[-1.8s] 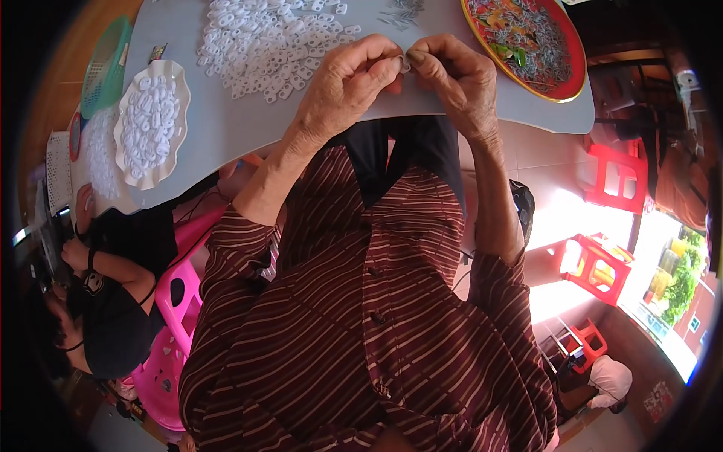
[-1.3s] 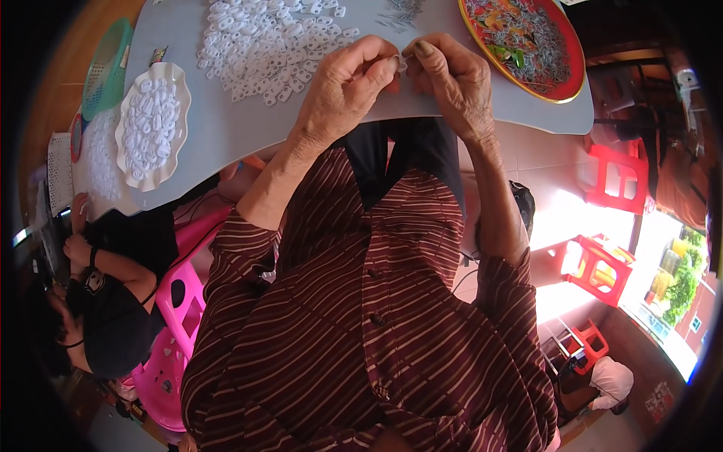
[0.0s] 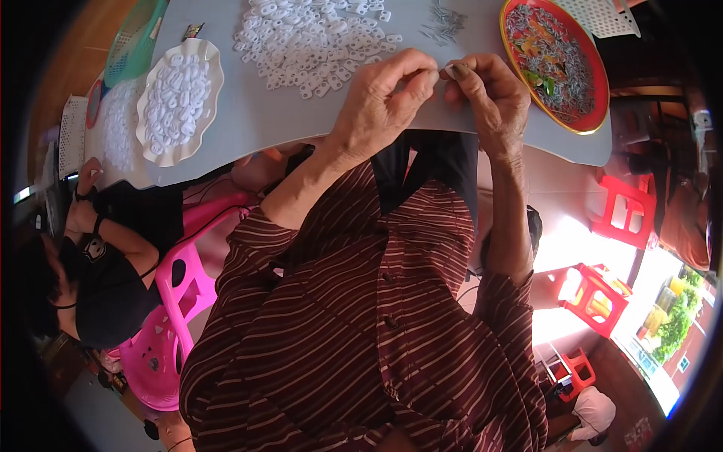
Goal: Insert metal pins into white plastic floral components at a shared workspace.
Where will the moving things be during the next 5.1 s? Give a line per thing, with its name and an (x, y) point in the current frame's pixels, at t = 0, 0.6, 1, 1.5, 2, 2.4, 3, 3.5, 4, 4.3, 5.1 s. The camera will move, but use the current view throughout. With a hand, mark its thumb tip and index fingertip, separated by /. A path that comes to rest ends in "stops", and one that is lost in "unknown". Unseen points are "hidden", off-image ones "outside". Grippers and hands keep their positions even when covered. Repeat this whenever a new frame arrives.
small white plastic piece: (446, 73) (447, 68) (454, 61) (461, 55) (458, 63) (456, 66) (452, 65) (452, 69) hidden hidden hidden
white plastic oval piece: hidden hidden (389, 29) (442, 53) (440, 47) (457, 56) (455, 55) (454, 62) (455, 63) (456, 66) (483, 42)
left hand: (427, 75)/(430, 73) (334, 28)/(344, 13) (379, 29)/(392, 21) (434, 52)/(443, 45) (425, 41)/(434, 35) (445, 45)/(452, 38) (450, 47)/(442, 51) (450, 51)/(441, 56) (450, 49)/(442, 55) (454, 53)/(439, 68) (451, 50)/(442, 72)
right hand: (458, 70)/(453, 68) (454, 74)/(448, 66) (457, 71)/(452, 63) (463, 65)/(458, 53) (454, 70)/(460, 48) (458, 68)/(464, 44) (444, 74)/(458, 49) (442, 74)/(456, 61) (445, 71)/(457, 64) (448, 74)/(457, 65) (492, 45)/(491, 33)

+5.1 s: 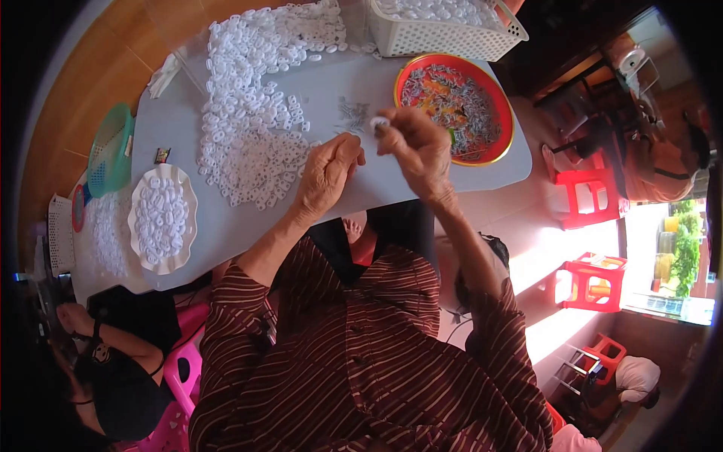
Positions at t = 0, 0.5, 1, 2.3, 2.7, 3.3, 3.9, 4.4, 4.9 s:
small white plastic piece: hidden hidden hidden hidden hidden (325, 110) (349, 136) (354, 137) (361, 134)
left hand: (356, 140)/(358, 157) (367, 141)/(362, 168) (377, 145)/(373, 167) (282, 110)/(288, 103) (303, 119)/(313, 109) (322, 117)/(324, 119) (340, 136)/(349, 139) (347, 139)/(355, 137) (356, 136)/(361, 134)
right hand: (387, 124)/(385, 113) (378, 44)/(378, 41) (329, 87)/(326, 85) (375, 152)/(375, 145) (372, 155)/(375, 150) (371, 148)/(371, 144) (365, 134)/(361, 134) (368, 131)/(360, 134) (372, 128)/(365, 130)

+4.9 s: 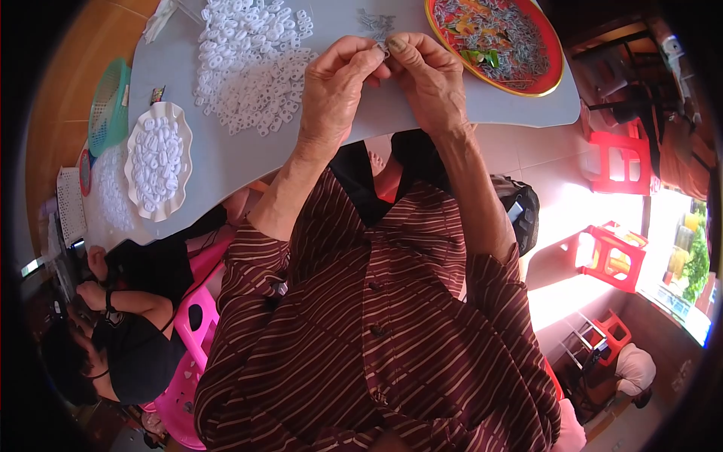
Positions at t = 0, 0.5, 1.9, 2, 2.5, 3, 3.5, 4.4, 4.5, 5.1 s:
small white plastic piece: (383, 50) (382, 54) (382, 54) (387, 55) (381, 57) (379, 54) (365, 69) stops
left hand: (377, 51)/(383, 50) (379, 57)/(383, 59) (380, 63)/(382, 68) (385, 62)/(388, 65) (376, 60)/(381, 65) (330, 66)/(334, 55) (310, 96)/(312, 79) (337, 64)/(343, 72) (339, 65)/(342, 73) (346, 66)/(350, 75)
right hand: (398, 43)/(388, 46) (399, 45)/(391, 52) (390, 49)/(387, 56) (395, 48)/(390, 54) (388, 49)/(385, 58) (384, 51)/(383, 56) (369, 69)/(365, 66) (361, 83)/(354, 57) (361, 83)/(354, 57) (363, 77)/(360, 51)

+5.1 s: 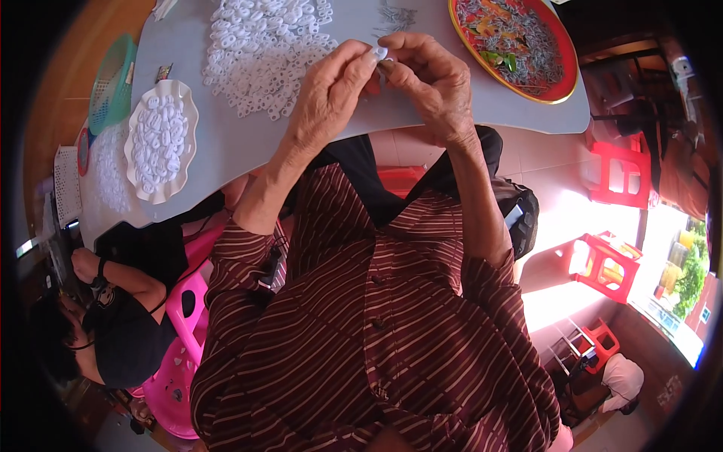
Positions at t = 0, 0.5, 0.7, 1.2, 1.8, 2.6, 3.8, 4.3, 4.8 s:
white plastic oval piece: (380, 53) (379, 57) (379, 55) (380, 53) (379, 56) (382, 70) (381, 78) (379, 72) (388, 64)
left hand: (371, 55)/(372, 65) (369, 57)/(368, 60) (369, 54)/(367, 58) (368, 52)/(365, 55) (364, 52)/(364, 54) (368, 63)/(367, 62) (371, 69)/(368, 71) (367, 65)/(367, 64) (375, 73)/(375, 79)
right hand: (388, 68)/(386, 42) (385, 72)/(384, 47) (387, 71)/(384, 45) (389, 72)/(385, 44) (382, 76)/(381, 47) (373, 85)/(383, 65) (372, 93)/(388, 77) (378, 83)/(379, 69) (397, 59)/(396, 50)

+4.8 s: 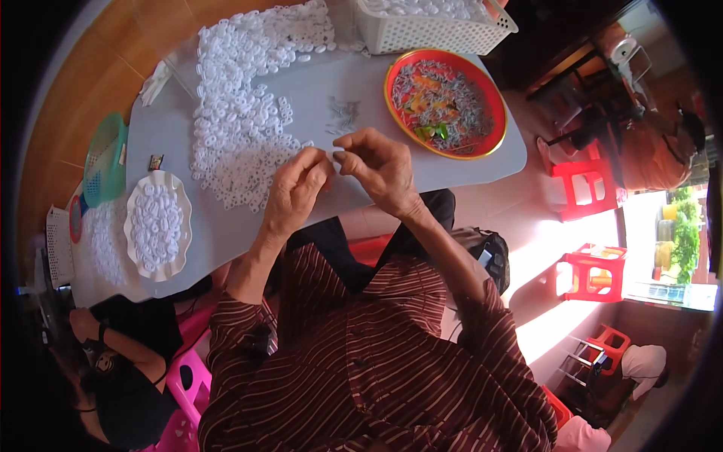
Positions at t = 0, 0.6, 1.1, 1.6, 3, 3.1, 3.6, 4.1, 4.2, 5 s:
white plastic oval piece: hidden hidden (301, 61) (300, 96) (339, 157) (340, 160) (341, 156) hidden hidden hidden
left hand: (327, 163)/(329, 168) (338, 176)/(340, 184) (343, 178)/(343, 183) (298, 136)/(310, 148) (333, 155)/(340, 156) (334, 155)/(341, 157) (336, 153)/(340, 154) (318, 148)/(316, 144) (308, 146)/(307, 143) (272, 92)/(277, 87)
right hand: (343, 150)/(341, 141) (321, 40)/(319, 37) (305, 61)/(303, 57) (309, 98)/(308, 92) (432, 79)/(433, 76) (425, 78)/(434, 75) (390, 104)/(387, 96) (364, 145)/(362, 142) stops

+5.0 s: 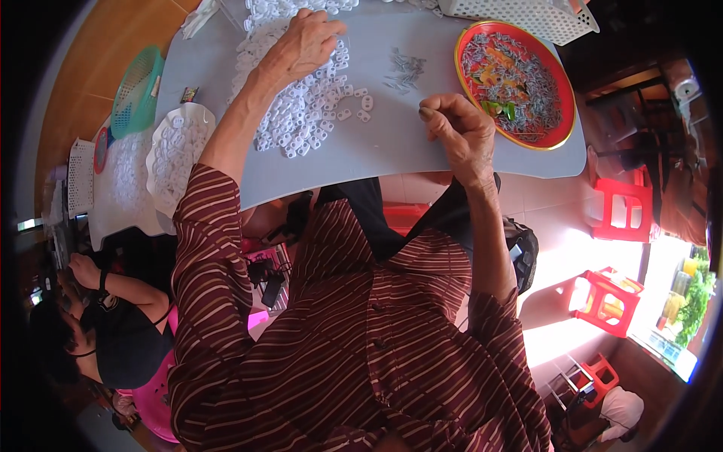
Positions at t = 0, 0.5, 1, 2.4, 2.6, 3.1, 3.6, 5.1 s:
small white plastic piece: hidden hidden (406, 105) (414, 117) (414, 118) (417, 121) (416, 121) (412, 116)
left hand: (328, 38)/(334, 34) (330, 45)/(324, 43) (405, 104)/(412, 85) (411, 117)/(408, 123) (410, 117)/(406, 123) (410, 117)/(404, 124) (415, 128)/(412, 129) (349, 85)/(354, 76)
right hand: (425, 113)/(423, 109) (423, 114)/(423, 111) (421, 110)/(419, 99) (426, 109)/(428, 91) (426, 110)/(427, 92) (423, 113)/(422, 107) (418, 114)/(422, 115) (416, 118)/(417, 114)

